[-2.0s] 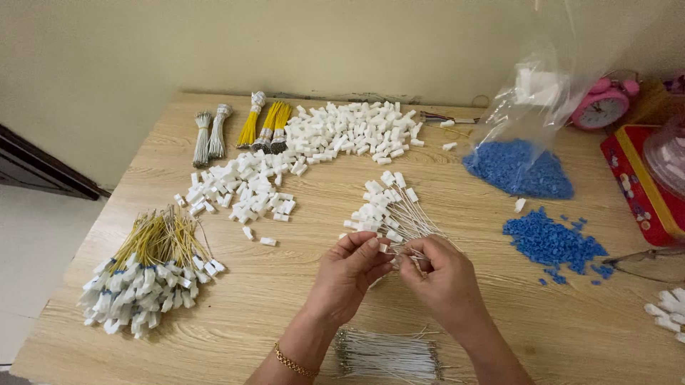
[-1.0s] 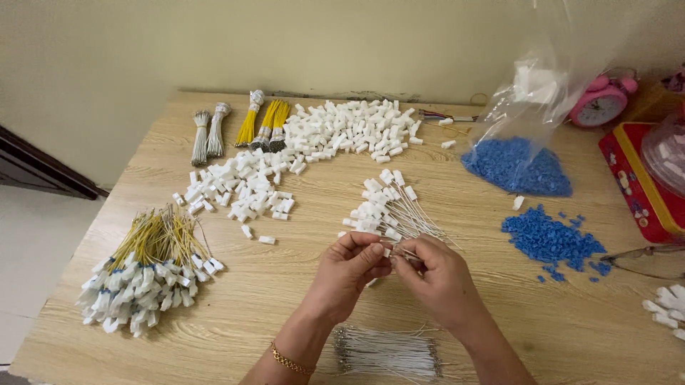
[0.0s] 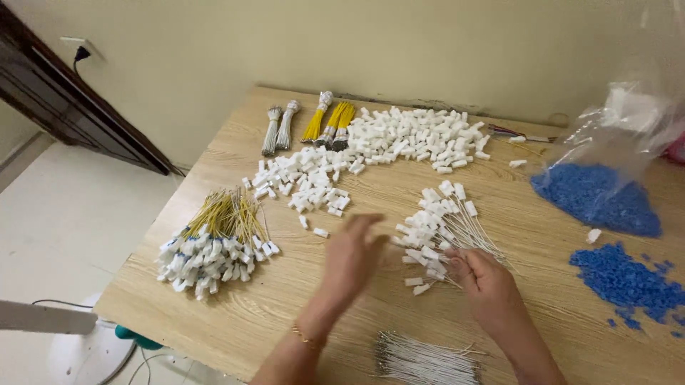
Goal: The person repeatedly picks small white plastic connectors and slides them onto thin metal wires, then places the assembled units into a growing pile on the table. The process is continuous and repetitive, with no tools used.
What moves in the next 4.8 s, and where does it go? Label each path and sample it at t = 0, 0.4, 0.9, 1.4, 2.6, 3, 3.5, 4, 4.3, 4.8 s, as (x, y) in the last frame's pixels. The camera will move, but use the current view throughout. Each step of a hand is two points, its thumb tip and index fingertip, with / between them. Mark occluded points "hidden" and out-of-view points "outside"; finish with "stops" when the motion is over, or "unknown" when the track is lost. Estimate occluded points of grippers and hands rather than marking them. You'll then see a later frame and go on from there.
white plastic connector: (320, 232) (363, 238) (429, 247) (447, 267) (443, 257) (442, 254) (451, 258) hidden hidden hidden
white plastic connector: (303, 221) (303, 221) (303, 221) (303, 221) (303, 221) (303, 221) (303, 221) (349, 231) (382, 238) (447, 251)
few thin white wires: (458, 263) (470, 249) (473, 264) (473, 265) (466, 268) (466, 267) (474, 267) (465, 257) (463, 262) (471, 268)
left hand: (384, 238)/(381, 220) (325, 238)/(330, 231) (425, 244)/(431, 240) (442, 256)/(445, 256) (430, 248)/(433, 247) (431, 245)/(431, 246) (442, 249)/(441, 250) (312, 224)/(298, 211) (336, 220)/(332, 204) (430, 244)/(435, 238)
right hand: (452, 262)/(449, 254) (465, 257)/(463, 249) (459, 265)/(456, 259) (463, 261)/(462, 258) (453, 270)/(457, 262) (454, 267)/(458, 263) (462, 268)/(465, 262) (466, 260)/(460, 249) (463, 265)/(459, 259) (458, 270)/(461, 262)

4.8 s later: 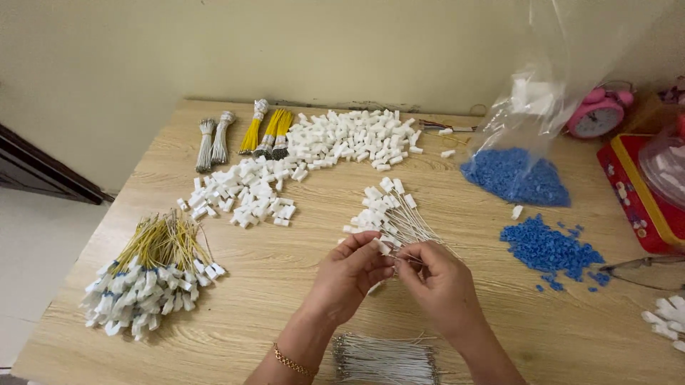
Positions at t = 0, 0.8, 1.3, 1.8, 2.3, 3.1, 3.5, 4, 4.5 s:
white plastic connector: (281, 221) (281, 221) (281, 221) hidden hidden (371, 249) (374, 250) (380, 254) (368, 254)
left hand: (371, 243)/(377, 236) (372, 244)/(373, 240) (385, 249)/(384, 244) (297, 227)/(280, 217) (296, 232)/(291, 218) (372, 248)/(377, 241) (371, 247)/(377, 243) (376, 251)/(380, 247) (378, 251)/(381, 250)

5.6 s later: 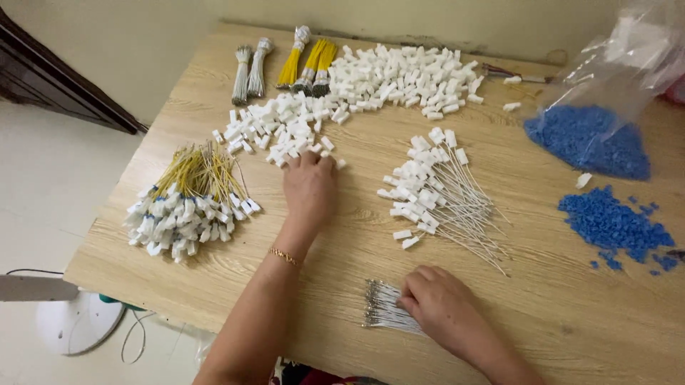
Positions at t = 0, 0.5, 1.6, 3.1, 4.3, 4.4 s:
white plastic connector: hidden hidden (427, 253) (421, 242) (416, 237) (416, 235)
bunch of thin white wires: (394, 296) (405, 285) (461, 241) (472, 246) (467, 255) (466, 255)
left hand: (333, 167)/(329, 165) (356, 180)/(344, 175) (427, 256)/(431, 251) (433, 243)/(441, 243) (408, 233)/(420, 224) (408, 233)/(418, 221)
right hand: (398, 305)/(410, 297) (406, 296)/(415, 289) (448, 248)/(446, 240) (454, 253)/(453, 251) (447, 257)/(446, 254) (445, 257)/(447, 257)

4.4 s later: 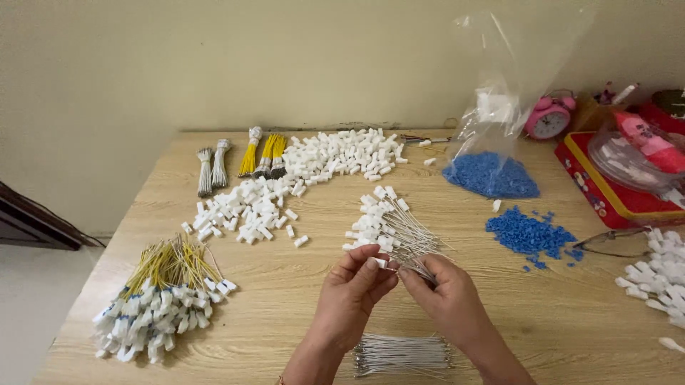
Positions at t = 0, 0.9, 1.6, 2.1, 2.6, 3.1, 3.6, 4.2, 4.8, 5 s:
white plastic connector: (379, 262) (375, 249) (376, 245) hidden hidden hidden hidden hidden hidden hidden
white plastic connector: (301, 241) (301, 241) (301, 241) (301, 241) (330, 238) (363, 236) (380, 247) stops
bunch of thin white wires: (420, 269) (403, 250) (403, 245) (419, 232) (420, 242) (410, 248) (410, 248) (408, 248) (401, 248) (401, 250)
left hand: (372, 262)/(378, 250) (375, 249)/(379, 243) (380, 245)/(382, 240) (380, 250)/(381, 245) (303, 244)/(297, 231) (362, 244)/(367, 239) (378, 248)/(383, 250) stops
right hand: (405, 275)/(407, 276) (392, 255)/(395, 252) (395, 251)/(398, 247) (417, 230)/(412, 233) (410, 248)/(406, 251) (397, 256)/(393, 253) (395, 253)/(392, 250) (397, 256)/(398, 248) stops

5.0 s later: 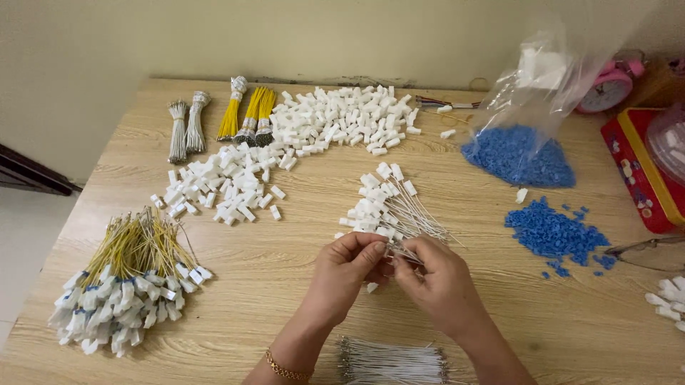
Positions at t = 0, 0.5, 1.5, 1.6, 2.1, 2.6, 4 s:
white plastic connector: (275, 213) (275, 213) (351, 229) (359, 230) (382, 246) (381, 244) hidden
bunch of thin white wires: (407, 253) (409, 249) (422, 251) (420, 253) (416, 256) (413, 253) (415, 240)
left hand: (378, 245)/(386, 245) (382, 247)/(386, 248) (334, 226)/(338, 214) (359, 234)/(366, 225) (371, 239)/(375, 239) (372, 238)/(376, 235) (287, 196)/(275, 195)
right hand: (399, 265)/(402, 250) (405, 258)/(403, 249) (403, 260)/(402, 255) (400, 263)/(398, 257) (399, 264)/(410, 263) (400, 261)/(410, 257) (408, 246)/(417, 234)

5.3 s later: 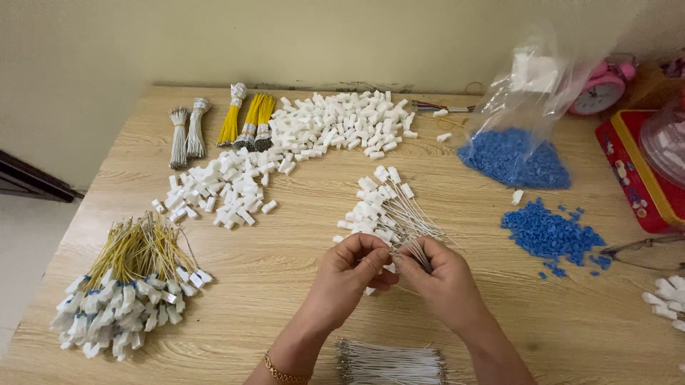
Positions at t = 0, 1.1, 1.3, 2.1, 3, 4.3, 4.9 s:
bunch of thin white wires: (418, 253) (417, 254) (414, 254) (402, 251) (419, 251) (407, 255) (399, 249)
left hand: (383, 250)/(388, 255) (364, 240)/(373, 231) (373, 247)/(379, 237) (373, 245)/(375, 236) (374, 257)/(382, 244) (378, 253)/(386, 245) (335, 236)/(326, 211)

